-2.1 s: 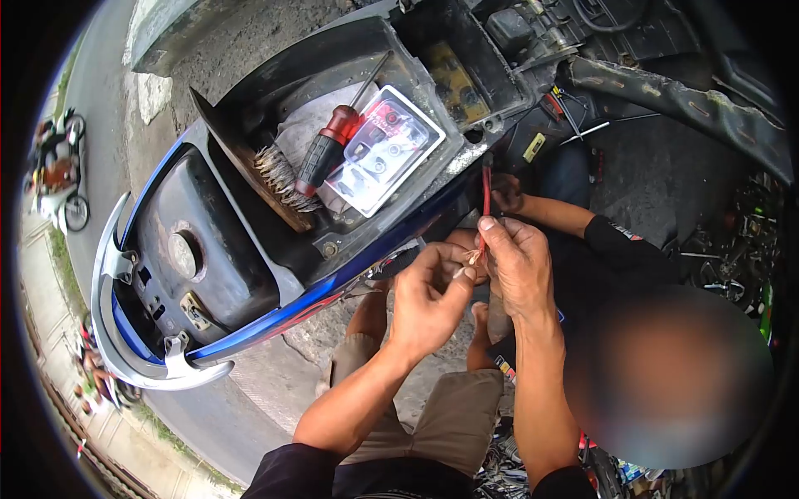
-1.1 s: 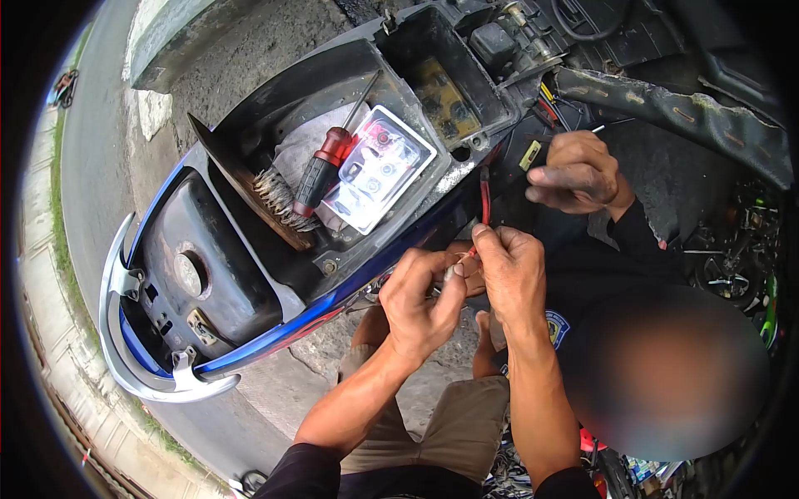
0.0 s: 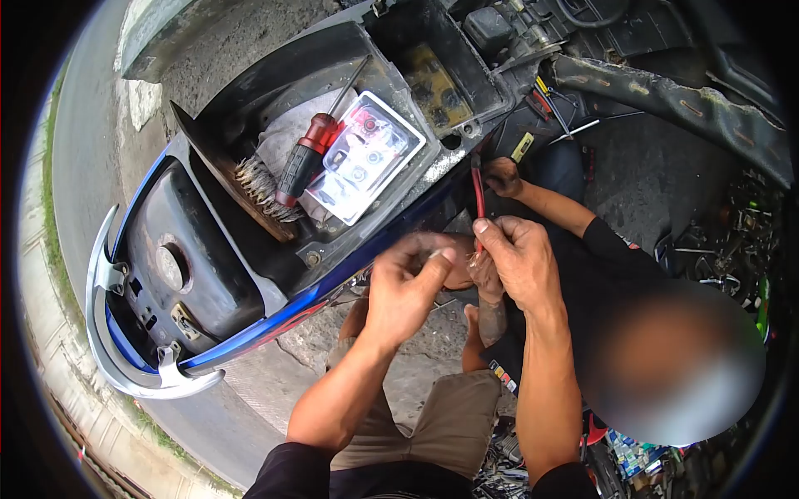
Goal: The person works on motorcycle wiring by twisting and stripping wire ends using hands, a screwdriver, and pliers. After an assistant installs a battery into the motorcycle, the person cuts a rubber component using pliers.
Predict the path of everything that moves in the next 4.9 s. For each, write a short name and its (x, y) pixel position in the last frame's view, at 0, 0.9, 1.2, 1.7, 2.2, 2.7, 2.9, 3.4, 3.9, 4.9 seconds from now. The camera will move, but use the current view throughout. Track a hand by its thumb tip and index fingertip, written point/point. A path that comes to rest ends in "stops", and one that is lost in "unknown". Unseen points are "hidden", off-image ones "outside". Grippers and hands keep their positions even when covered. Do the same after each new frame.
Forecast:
red electrical cable: (481, 206) (481, 219) (479, 217) (485, 217) (479, 210) (476, 208) (472, 209) (474, 217) (478, 213) (491, 189)
left hand: (457, 249)/(454, 246) (477, 260)/(476, 264) (477, 255)/(474, 262) (484, 259)/(482, 266) (473, 258)/(469, 261) (454, 267)/(455, 251) (454, 268)/(456, 250) (457, 259)/(455, 263) (472, 261)/(468, 240) (534, 237)/(527, 229)
right hand: (480, 220)/(481, 248) (491, 259)/(487, 263) (486, 258)/(482, 264) (496, 264)/(491, 265) (485, 256)/(481, 251) (478, 249)/(477, 252) (473, 249)/(469, 253) (473, 258)/(476, 264) (489, 255)/(486, 267) (547, 219)/(544, 208)

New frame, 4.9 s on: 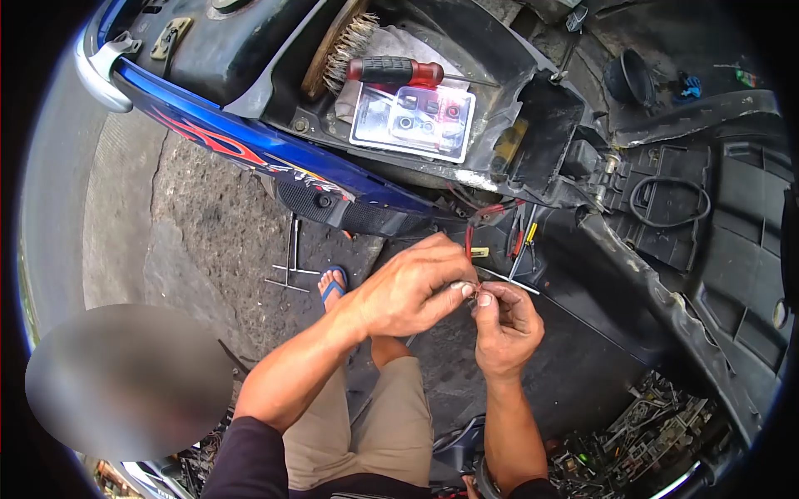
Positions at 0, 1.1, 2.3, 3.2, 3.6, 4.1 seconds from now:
red electrical cable: (469, 237) (475, 253) stops
left hand: (465, 296)/(465, 287) (458, 302)/(462, 297) (465, 301)/(479, 295) (456, 299)/(469, 294) stops
right hand: (478, 298)/(484, 288) (475, 308)/(475, 304) (473, 303)/(476, 309) (481, 295)/(482, 290) (486, 301)/(492, 292) (478, 296)/(467, 302)

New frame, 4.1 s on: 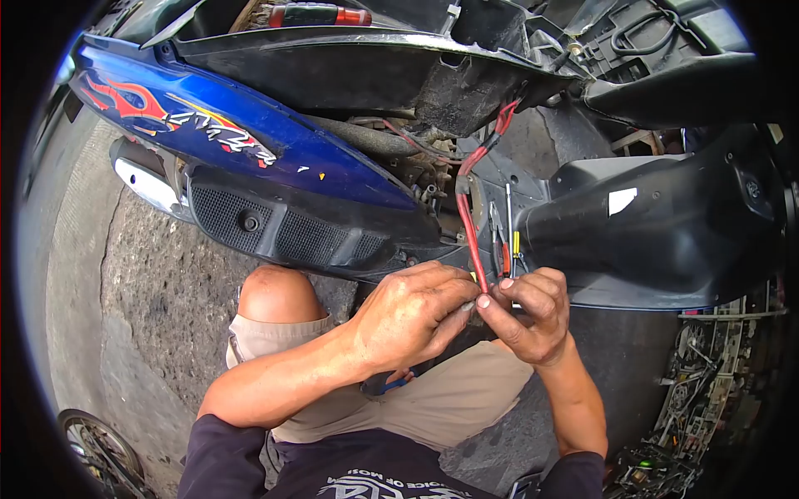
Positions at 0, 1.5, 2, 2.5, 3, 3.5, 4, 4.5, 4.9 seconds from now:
red electrical cable: (471, 235) (473, 238) (462, 231) (454, 219) (468, 197) (454, 198) (441, 200) stops
orange-handled pliers: (293, 288) (293, 288) (293, 288) (293, 288) (293, 288) (293, 288) (293, 288) (255, 301) (168, 329)
slim red-handled pliers: (499, 242) (499, 242) (499, 242) (500, 236) (512, 228) (507, 242) (503, 254) (498, 260) (498, 260)
left hand: (463, 309)/(478, 291) (468, 315)/(486, 293) (452, 294)/(469, 277) (444, 285)/(457, 268) (470, 249)/(480, 240) (482, 287)/(495, 253) (238, 324)/(241, 326) (283, 294)/(273, 297) (184, 337)/(164, 300)
right hand: (492, 295)/(482, 299) (520, 304)/(540, 284) (536, 272)/(535, 266) (495, 257)/(508, 252) (502, 249)/(512, 248) (493, 277)/(507, 261) (500, 262)/(515, 250) (445, 309)/(444, 304) (327, 403)/(342, 331)

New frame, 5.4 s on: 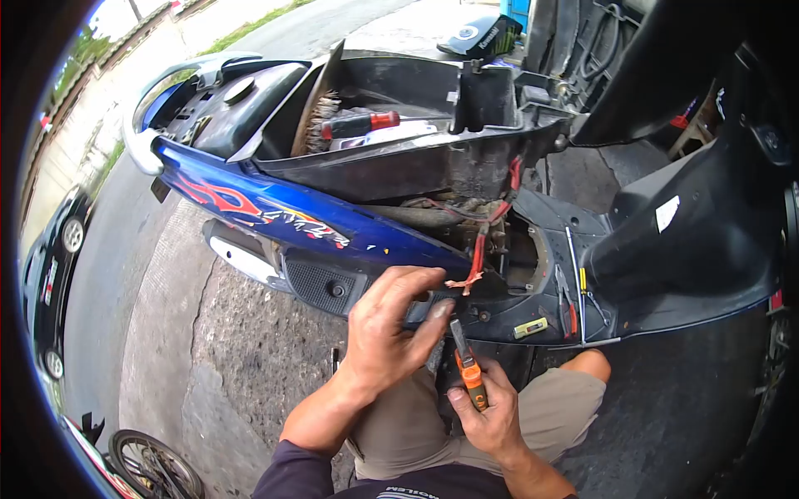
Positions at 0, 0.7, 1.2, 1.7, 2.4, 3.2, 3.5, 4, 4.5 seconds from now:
orange-handled pliers: (469, 369) (462, 330) (459, 326) (478, 332) (483, 332) (459, 343) (459, 315) (486, 327) (483, 378)
left hand: (445, 303)/(440, 273) (442, 301)/(446, 291) (437, 303)/(436, 297) (461, 314)/(461, 305) (497, 348)/(486, 328) (474, 389)/(470, 359) (479, 355)/(473, 335) (473, 316)/(476, 292) (463, 308)/(457, 302)
right hand: (451, 392)/(459, 370) (441, 356)/(459, 321) (440, 352)/(462, 318) (453, 342)/(461, 328) (457, 363)/(461, 333) (447, 367)/(447, 360) (457, 353)/(451, 341) (465, 353)/(457, 352) (476, 399)/(471, 381)

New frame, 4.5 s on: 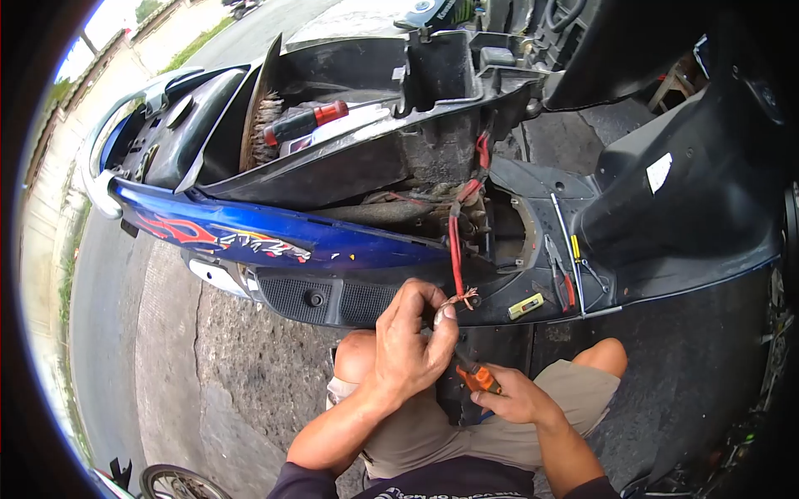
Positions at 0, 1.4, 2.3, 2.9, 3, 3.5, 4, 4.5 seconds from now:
red electrical cable: (456, 249) (470, 235) (473, 239) stops
left hand: (445, 307)/(437, 302) (455, 297)/(450, 297) (457, 285)/(456, 264) (495, 331)/(484, 353) (492, 350)/(472, 354) (475, 297)/(472, 290) (487, 328)/(475, 327) (490, 298)/(494, 267)
right hand: (476, 394)/(468, 374) (474, 288)/(465, 275) (484, 273)/(475, 266) (500, 275)/(485, 268) (502, 279)/(487, 272) (497, 283)/(485, 277) (503, 279)/(490, 273) (509, 293)/(498, 279)

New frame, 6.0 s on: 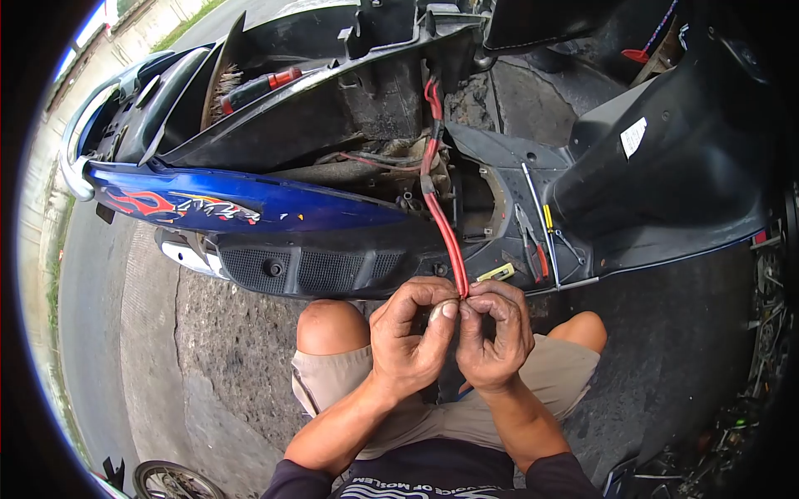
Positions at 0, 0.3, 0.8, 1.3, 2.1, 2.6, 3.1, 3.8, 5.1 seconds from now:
red electrical cable: (446, 235) (444, 234) (445, 228) (398, 214) stops
red and black screwdriver: (263, 86) (263, 86) (263, 86) (263, 86) (263, 86) (263, 86) (263, 86) hidden (323, 298)
left hand: (452, 303)/(449, 296) (453, 301)/(451, 294) (455, 317)/(441, 296) (318, 362)/(315, 361) (331, 349)/(315, 350) (355, 349)/(348, 345) (175, 272)/(172, 264) (258, 61)/(256, 55) (316, 311)/(326, 277)
right hand: (463, 299)/(477, 298) (461, 299)/(471, 291) (488, 287)/(498, 260) (500, 276)/(516, 256) (509, 277)/(510, 276) (498, 281)/(497, 282) (453, 282)/(453, 275) (362, 275)/(383, 226) (397, 267)/(383, 252)

